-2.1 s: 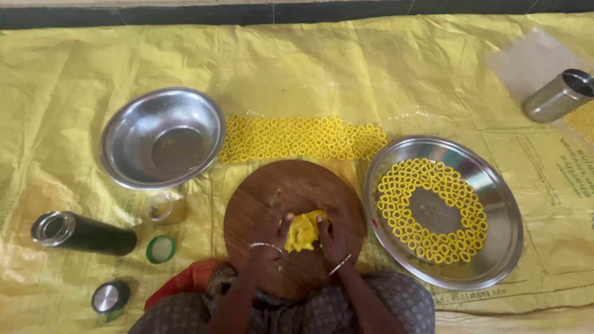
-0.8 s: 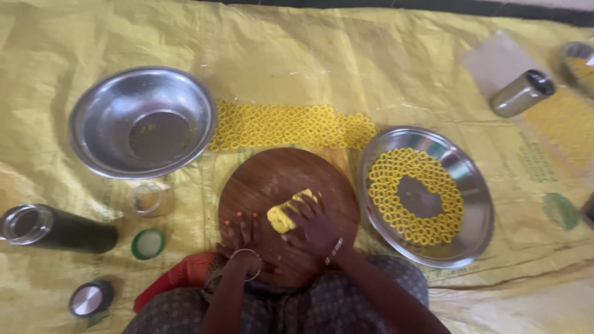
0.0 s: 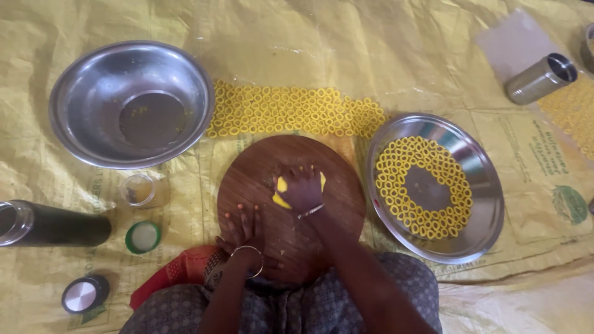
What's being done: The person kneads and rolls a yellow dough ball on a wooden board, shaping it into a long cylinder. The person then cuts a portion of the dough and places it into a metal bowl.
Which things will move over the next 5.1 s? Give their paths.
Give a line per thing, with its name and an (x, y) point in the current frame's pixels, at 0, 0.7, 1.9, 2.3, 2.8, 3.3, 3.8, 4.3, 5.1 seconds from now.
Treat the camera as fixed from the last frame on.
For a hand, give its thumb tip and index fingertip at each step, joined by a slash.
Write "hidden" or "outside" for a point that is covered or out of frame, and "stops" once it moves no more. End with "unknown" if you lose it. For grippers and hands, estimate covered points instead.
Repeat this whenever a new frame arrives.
yellow dough: (298, 190) (304, 208) (303, 194) (313, 224) (306, 207) (302, 197) (323, 228) (306, 201) (314, 203)
right hand: (276, 179)/(280, 166) (301, 255)/(296, 226) (292, 206)/(290, 185) (333, 233)/(331, 219) (283, 199)/(294, 193) (291, 205)/(300, 184) (334, 222)/(337, 214) (297, 207)/(310, 185) (321, 222)/(322, 200)

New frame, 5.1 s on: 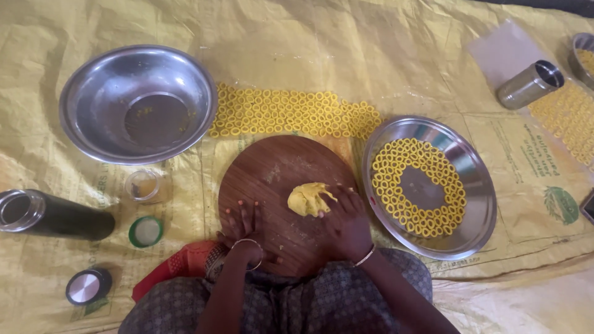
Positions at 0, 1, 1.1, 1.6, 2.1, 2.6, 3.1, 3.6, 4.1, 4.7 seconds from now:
yellow dough: (310, 199) (307, 197) (312, 203) (283, 167) (302, 185) (310, 195) (289, 169) (317, 214) (287, 158) (310, 198)
right hand: (316, 217)/(318, 196) (302, 234)/(300, 207) (320, 244)/(317, 223) (261, 154)/(266, 126) (286, 204)/(282, 175) (290, 228)/(281, 202) (253, 170)/(255, 147) (313, 262)/(310, 243) (250, 144)/(248, 119) (299, 230)/(294, 205)

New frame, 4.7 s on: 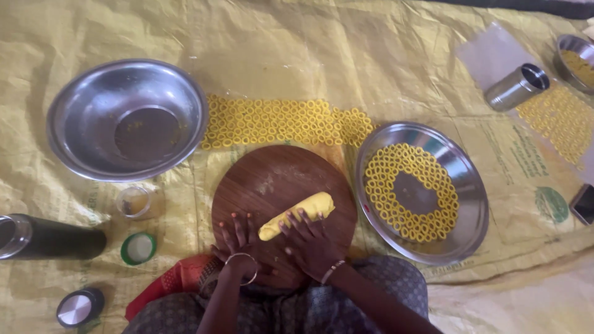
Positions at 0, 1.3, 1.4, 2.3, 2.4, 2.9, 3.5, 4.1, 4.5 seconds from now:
yellow dough: (297, 215) (300, 230) (298, 233) (296, 229) (298, 233) (288, 186) (300, 214) (287, 174) (294, 208)
left hand: (275, 273)/(249, 217) (276, 282)/(249, 219) (276, 281)/(248, 218) (276, 280)/(251, 231) (275, 281)/(254, 233) (276, 277)/(248, 219) (279, 275)/(255, 223) (276, 269)/(248, 214) (267, 262)/(229, 215)
right hand: (288, 249)/(281, 223) (319, 259)/(315, 235) (322, 253)/(319, 226) (315, 242)/(315, 213) (325, 253)/(320, 226) (290, 165)/(295, 144) (322, 236)/(315, 211) (260, 161)/(261, 137) (272, 222)/(267, 198)

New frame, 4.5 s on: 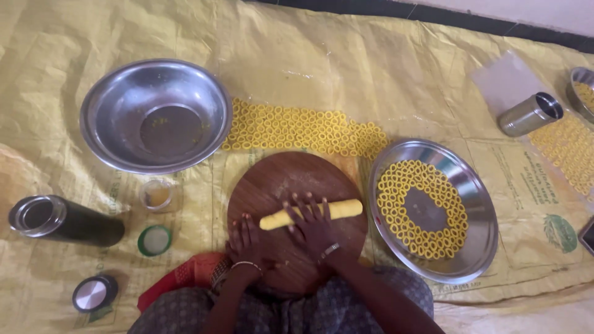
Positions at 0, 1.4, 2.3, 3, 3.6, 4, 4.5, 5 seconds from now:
yellow dough: (311, 213) (318, 238) (309, 223) (306, 190) (304, 225) (305, 195) (299, 210) (304, 225)
left hand: (279, 264)/(247, 215) (260, 258)/(243, 218) (259, 262)/(243, 216) (264, 262)/(234, 214) (265, 258)/(228, 214) (267, 260)/(232, 210) (260, 252)/(241, 204) (255, 248)/(252, 203)
right hand: (289, 226)/(286, 202) (286, 278)/(278, 252) (271, 246)/(273, 217) (283, 176)/(283, 155) (286, 252)/(286, 224) (282, 188)/(284, 166) (279, 226)/(288, 200) (300, 233)/(303, 206)

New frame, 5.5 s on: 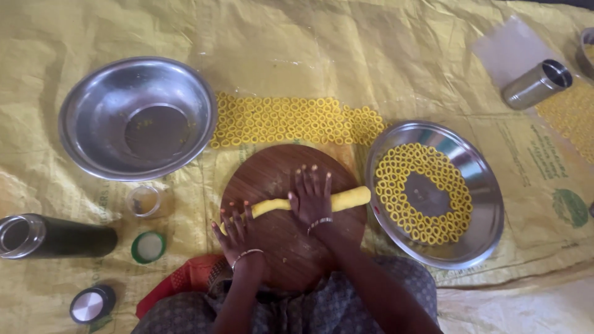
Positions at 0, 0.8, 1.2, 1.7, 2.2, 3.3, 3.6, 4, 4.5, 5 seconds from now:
yellow dough: (291, 204) (298, 192) (296, 212) (294, 221) (335, 187) (328, 213) (304, 212) (298, 215) (295, 204) (315, 224)
left hand: (247, 238)/(245, 201) (253, 244)/(245, 200) (254, 242)/(245, 200) (277, 238)/(266, 201) (317, 209)/(306, 198) (256, 234)/(239, 210) (276, 245)/(244, 216) (278, 246)/(246, 214) (278, 250)/(247, 214) (278, 254)/(246, 214)
right hand: (291, 194)/(297, 171) (292, 173)/(293, 152) (292, 231)/(295, 203) (356, 243)/(357, 221) (371, 224)/(377, 195) (332, 218)/(336, 189) (308, 216)/(307, 199) (305, 216)/(311, 197) (283, 174)/(293, 147) (291, 249)/(284, 222)

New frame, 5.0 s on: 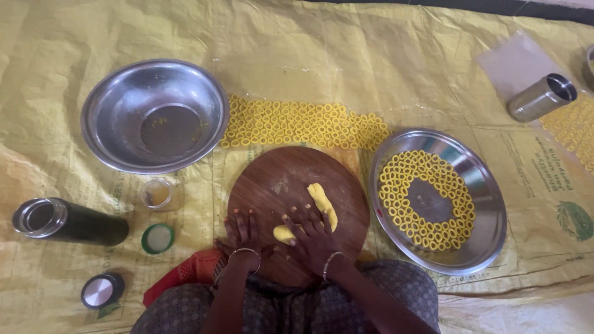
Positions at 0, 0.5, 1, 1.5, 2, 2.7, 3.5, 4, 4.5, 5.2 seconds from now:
yellow dough: (316, 218) (301, 187) (303, 205) (304, 200) (298, 177) (293, 185) (293, 202) (294, 169) (293, 184) (302, 198)
left hand: (280, 248)/(251, 209) (280, 247)/(252, 209) (280, 243)/(252, 209) (282, 244)/(254, 208) (278, 244)/(256, 206) (279, 245)/(252, 207) (277, 244)/(249, 207) (280, 245)/(252, 207) (278, 249)/(253, 203) (260, 248)/(237, 212)
right hand: (291, 241)/(286, 215) (271, 176)/(278, 150) (273, 219)/(276, 190) (269, 217)/(274, 189) (269, 179)/(274, 155) (305, 186)/(309, 162) (307, 239)/(309, 214) (300, 153)/(310, 133) (305, 184)/(311, 161) (269, 195)/(276, 169)

